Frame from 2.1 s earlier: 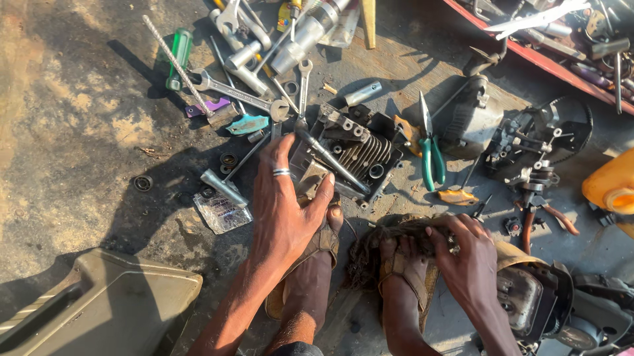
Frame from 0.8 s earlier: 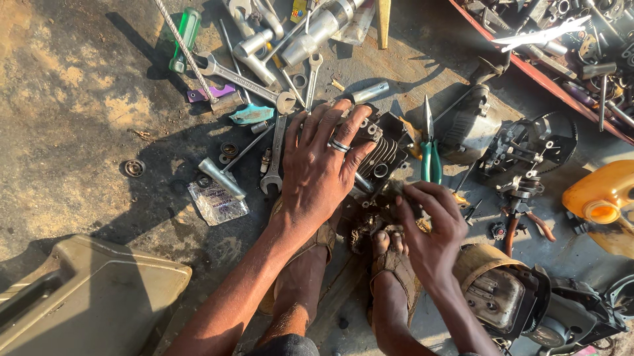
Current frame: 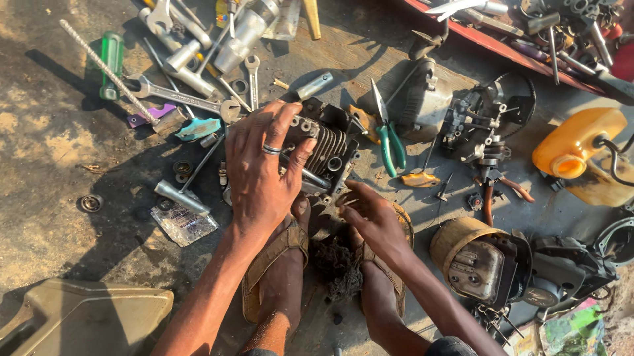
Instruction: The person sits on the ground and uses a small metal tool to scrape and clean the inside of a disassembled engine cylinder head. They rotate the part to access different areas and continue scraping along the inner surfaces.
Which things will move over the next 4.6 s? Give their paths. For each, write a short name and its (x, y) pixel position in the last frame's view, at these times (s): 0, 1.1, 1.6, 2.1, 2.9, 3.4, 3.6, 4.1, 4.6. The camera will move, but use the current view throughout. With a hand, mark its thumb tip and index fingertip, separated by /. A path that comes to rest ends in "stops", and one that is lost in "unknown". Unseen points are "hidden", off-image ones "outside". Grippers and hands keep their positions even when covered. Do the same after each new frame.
dark oily rag: (337, 266) (337, 266) (337, 266) (337, 266) (337, 266) (337, 266) (335, 276) (341, 271) (335, 279)
left hand: (313, 141)/(296, 105) (304, 141)/(284, 104) (303, 142)/(284, 105) (302, 142)/(283, 105) (302, 143)/(282, 104) (305, 143)/(286, 104) (308, 142)/(289, 105) (314, 142)/(297, 105) (318, 142)/(301, 104)
right hand: (343, 209)/(343, 181) (349, 212)/(347, 189) (349, 208)/(349, 174) (342, 212)/(342, 173) (345, 208)/(343, 176) (328, 263)/(326, 235) (329, 274)/(327, 255) (334, 250)/(336, 239) (329, 265)/(329, 257)

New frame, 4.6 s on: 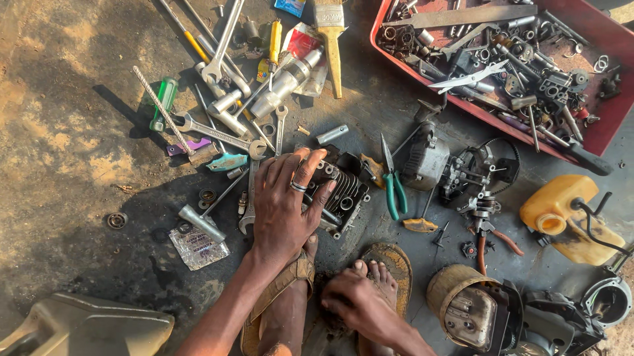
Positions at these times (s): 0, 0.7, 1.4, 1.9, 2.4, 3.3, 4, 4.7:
finned engine cylinder head: (334, 192) (334, 191) (335, 192) (333, 188) (327, 189) (349, 200) stops
dark oily rag: (336, 314) (366, 229) (374, 222) (353, 312) stops
small metal scraping tool: (441, 234) (441, 234) (441, 234) (441, 234) (441, 234) hidden hidden (415, 254)
left hand: (333, 183)/(321, 150) (332, 183)/(322, 150) (336, 184)/(325, 150) (324, 187)/(315, 154) (318, 179)/(302, 154) (349, 198)/(359, 164) (376, 230)/(400, 218) (386, 252)/(414, 226)
right hand: (328, 302)/(329, 294) (360, 177)/(371, 171) (392, 199)/(403, 196) (335, 288)/(344, 279) unknown

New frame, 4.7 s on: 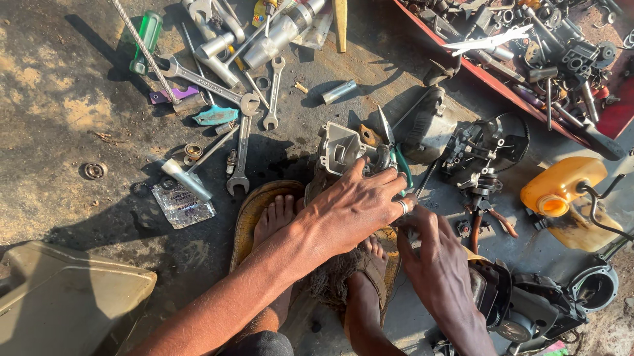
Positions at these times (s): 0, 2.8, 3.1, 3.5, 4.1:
left hand: (379, 223)/(411, 198) (380, 207)/(411, 193) (364, 224)/(403, 204) (366, 226)/(404, 202) (378, 227)/(403, 204)

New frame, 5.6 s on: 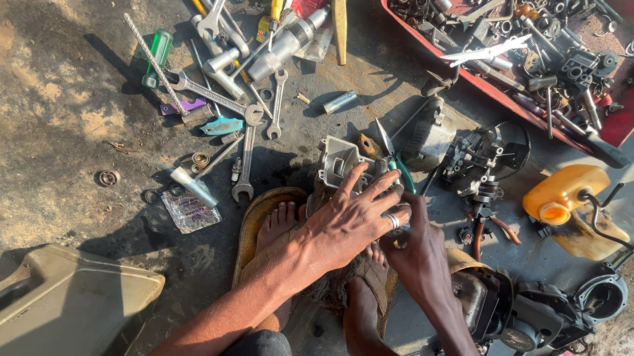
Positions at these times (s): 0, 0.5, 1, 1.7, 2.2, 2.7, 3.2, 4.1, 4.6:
small metal scraping tool: (400, 234) (400, 236) (405, 236) (409, 235) (411, 234) (408, 237) (412, 233) (419, 235) (418, 233)
left hand: (382, 248)/(407, 211) (380, 244)/(404, 212) (381, 233)/(408, 210) (379, 238)/(407, 210) (380, 238)/(408, 210) (382, 240)/(409, 211) (380, 244)/(409, 210) stops

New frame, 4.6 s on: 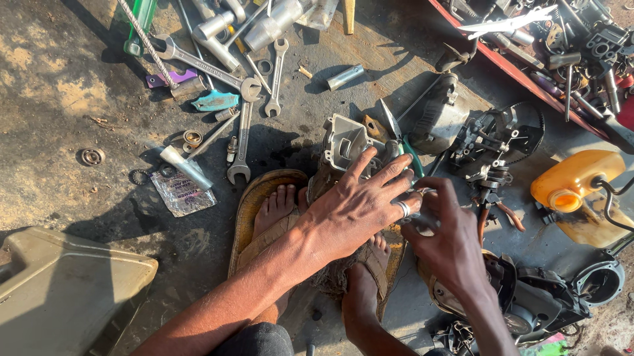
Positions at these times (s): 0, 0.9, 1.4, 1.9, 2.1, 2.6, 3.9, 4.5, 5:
small metal scraping tool: (423, 220) (425, 218) (425, 216) (423, 217) (423, 217) (417, 217) (410, 218) stops
right hand: (404, 227)/(420, 184) (404, 228)/(422, 177) (404, 229)/(419, 176) (408, 224)/(430, 186) (406, 225)/(428, 183) (406, 221)/(434, 172) (393, 224)/(427, 170) (391, 219)/(422, 165) (391, 224)/(413, 162)

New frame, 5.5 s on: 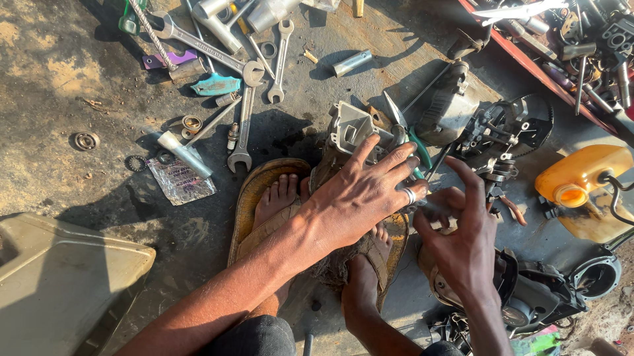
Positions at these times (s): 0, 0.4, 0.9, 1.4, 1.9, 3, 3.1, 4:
right hand: (418, 216)/(449, 163) (409, 217)/(431, 170) (413, 216)/(453, 152) (410, 215)/(437, 140) (413, 216)/(431, 135) (406, 216)/(424, 148) stops

